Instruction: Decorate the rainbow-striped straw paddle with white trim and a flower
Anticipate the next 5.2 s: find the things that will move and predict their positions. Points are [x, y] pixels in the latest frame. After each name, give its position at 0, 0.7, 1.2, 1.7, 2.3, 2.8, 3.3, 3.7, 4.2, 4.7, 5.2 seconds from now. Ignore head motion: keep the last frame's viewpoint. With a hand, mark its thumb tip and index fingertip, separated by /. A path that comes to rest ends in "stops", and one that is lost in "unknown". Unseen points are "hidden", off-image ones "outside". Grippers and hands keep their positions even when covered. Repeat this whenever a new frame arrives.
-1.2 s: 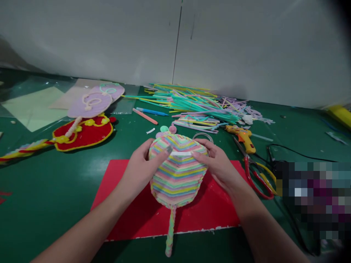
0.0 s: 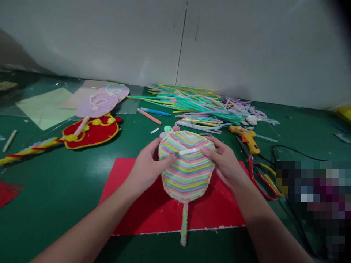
white tape backing strip: [189, 151] [189, 151] [185, 154] [183, 154] [180, 156] [180, 156] [180, 156] [180, 157] hidden hidden hidden
left hand: [180, 153]/[176, 145] [180, 154]/[176, 145] [165, 150]/[168, 151] [172, 160]/[172, 158] [171, 157]/[174, 158] [172, 157]/[175, 159] stops
right hand: [200, 150]/[200, 138] [201, 150]/[201, 138] [194, 151]/[193, 142] [192, 154]/[191, 147] [184, 158]/[179, 153] [184, 155]/[181, 156] [183, 155]/[181, 156] [184, 157]/[182, 158] [183, 159]/[178, 161] [183, 159]/[179, 164] [185, 158]/[181, 160]

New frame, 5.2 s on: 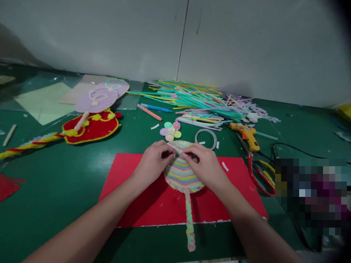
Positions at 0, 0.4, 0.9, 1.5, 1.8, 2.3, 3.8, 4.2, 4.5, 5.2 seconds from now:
white tape backing strip: hidden hidden hidden [192, 146] [210, 137] stops
left hand: [174, 154]/[177, 156] [174, 155]/[177, 156] [174, 155]/[177, 156] [172, 155]/[175, 155] [173, 154]/[175, 155] [172, 154]/[175, 154] [172, 151]/[172, 151] [169, 151]/[171, 149] [170, 151]/[179, 151] [171, 153]/[180, 153]
right hand: [185, 154]/[181, 156] [182, 155]/[178, 155] [183, 155]/[179, 158] [200, 145]/[198, 147] [217, 138]/[216, 139] [207, 141]/[206, 142] [191, 150]/[192, 152] [191, 150]/[193, 152] [191, 150]/[193, 151] [195, 146]/[194, 148]

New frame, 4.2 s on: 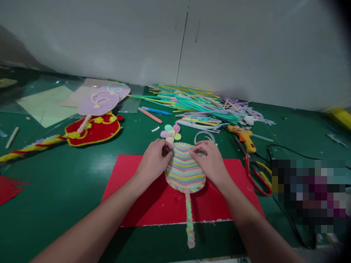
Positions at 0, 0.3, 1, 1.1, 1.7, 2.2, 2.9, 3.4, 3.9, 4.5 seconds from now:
thin roll of white tape: [205, 140] [205, 140] [205, 140] [205, 140] [205, 140] [205, 140] [205, 140] [219, 129] [190, 135] [180, 145]
left hand: [169, 153]/[172, 150] [171, 153]/[179, 153] [172, 154]/[181, 154] [172, 155]/[180, 154] [172, 155]/[180, 155] [168, 152]/[179, 154] [162, 145]/[166, 143] [165, 147]/[167, 141] [175, 149]/[177, 137] [175, 148]/[176, 141]
right hand: [191, 152]/[193, 153] [191, 151]/[193, 153] [195, 148]/[193, 150] [193, 148]/[190, 150] [191, 149]/[186, 152] [192, 149]/[187, 152] [209, 147]/[207, 146] [220, 133]/[222, 135] [193, 149]/[194, 147] [188, 156]/[181, 155]

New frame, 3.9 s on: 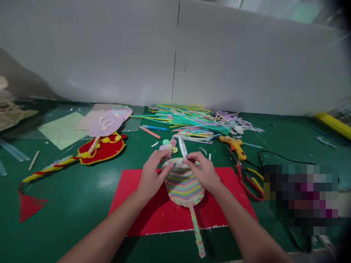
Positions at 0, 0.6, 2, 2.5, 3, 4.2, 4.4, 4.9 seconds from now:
thin roll of white tape: [183, 149] [175, 158] [180, 156] [180, 161] [179, 164] [183, 154] [187, 157] [194, 149]
left hand: [171, 162]/[172, 152] [171, 161]/[171, 155] [170, 162]/[175, 158] [172, 164]/[175, 162] [173, 167]/[171, 167] [171, 164]/[174, 165] [167, 160]/[169, 161] [167, 160]/[170, 161]
right hand: [186, 161]/[187, 159] [182, 167]/[177, 167] [190, 164]/[183, 164] [190, 161]/[186, 161] [188, 165]/[184, 163] [184, 167]/[184, 166] [185, 165]/[185, 163] [190, 158]/[189, 156]

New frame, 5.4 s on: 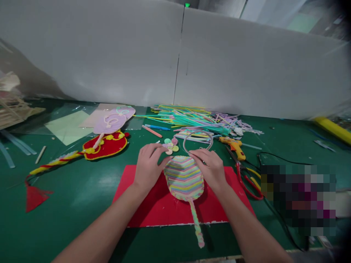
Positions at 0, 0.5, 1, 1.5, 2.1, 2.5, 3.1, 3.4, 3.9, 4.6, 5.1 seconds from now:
thin roll of white tape: [198, 142] [190, 145] [191, 146] [194, 147] [197, 152] [198, 155] [237, 115] [232, 134] [227, 153] stops
white tape strip: hidden hidden hidden hidden hidden hidden [180, 145] [177, 137] [181, 142] [186, 145] [193, 146]
left hand: [171, 157]/[169, 153] [176, 159]/[177, 158] [177, 162]/[179, 161] [178, 160]/[180, 162] [179, 163]/[177, 166] [179, 164]/[177, 167] [176, 143]/[182, 145] [165, 136]/[178, 135] [170, 148]/[180, 140] [177, 152]/[184, 145] [165, 150]/[166, 154]
right hand: [192, 155]/[189, 154] [187, 160]/[183, 159] [186, 160]/[183, 160] [186, 162]/[182, 160] [187, 167]/[179, 163] [186, 168]/[180, 158] [224, 128]/[221, 125] [218, 142]/[215, 141] [190, 148]/[188, 148] [192, 150]/[191, 152] [199, 150]/[199, 151]

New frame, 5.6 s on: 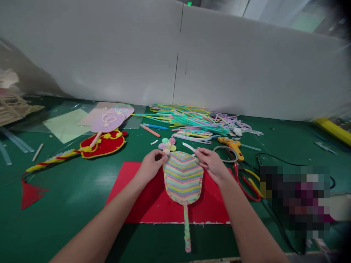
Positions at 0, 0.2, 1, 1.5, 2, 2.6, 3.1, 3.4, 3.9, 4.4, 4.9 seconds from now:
rainbow-striped paddle: [183, 178] [183, 174] [179, 167] [178, 173] [178, 176] stops
white tape strip: [189, 147] [194, 143] [189, 142] [191, 142] [174, 156] [180, 159] [177, 158] [175, 158] [175, 161] stops
left hand: [170, 156]/[166, 158] [168, 152]/[166, 155] [161, 148]/[159, 151] [161, 148]/[164, 148] [166, 149]/[170, 149] [168, 151]/[171, 151] [168, 152]/[171, 151] [170, 153]/[171, 152] [173, 156]/[172, 152] stops
right hand: [195, 151]/[195, 153] [199, 150]/[199, 152] [196, 148]/[191, 147] [192, 148]/[184, 158] [178, 161]/[171, 180] [196, 172]/[184, 166] [190, 171]/[181, 165] [190, 173]/[179, 166] [190, 174]/[178, 167] [188, 174]/[179, 170] [183, 174]/[176, 171]

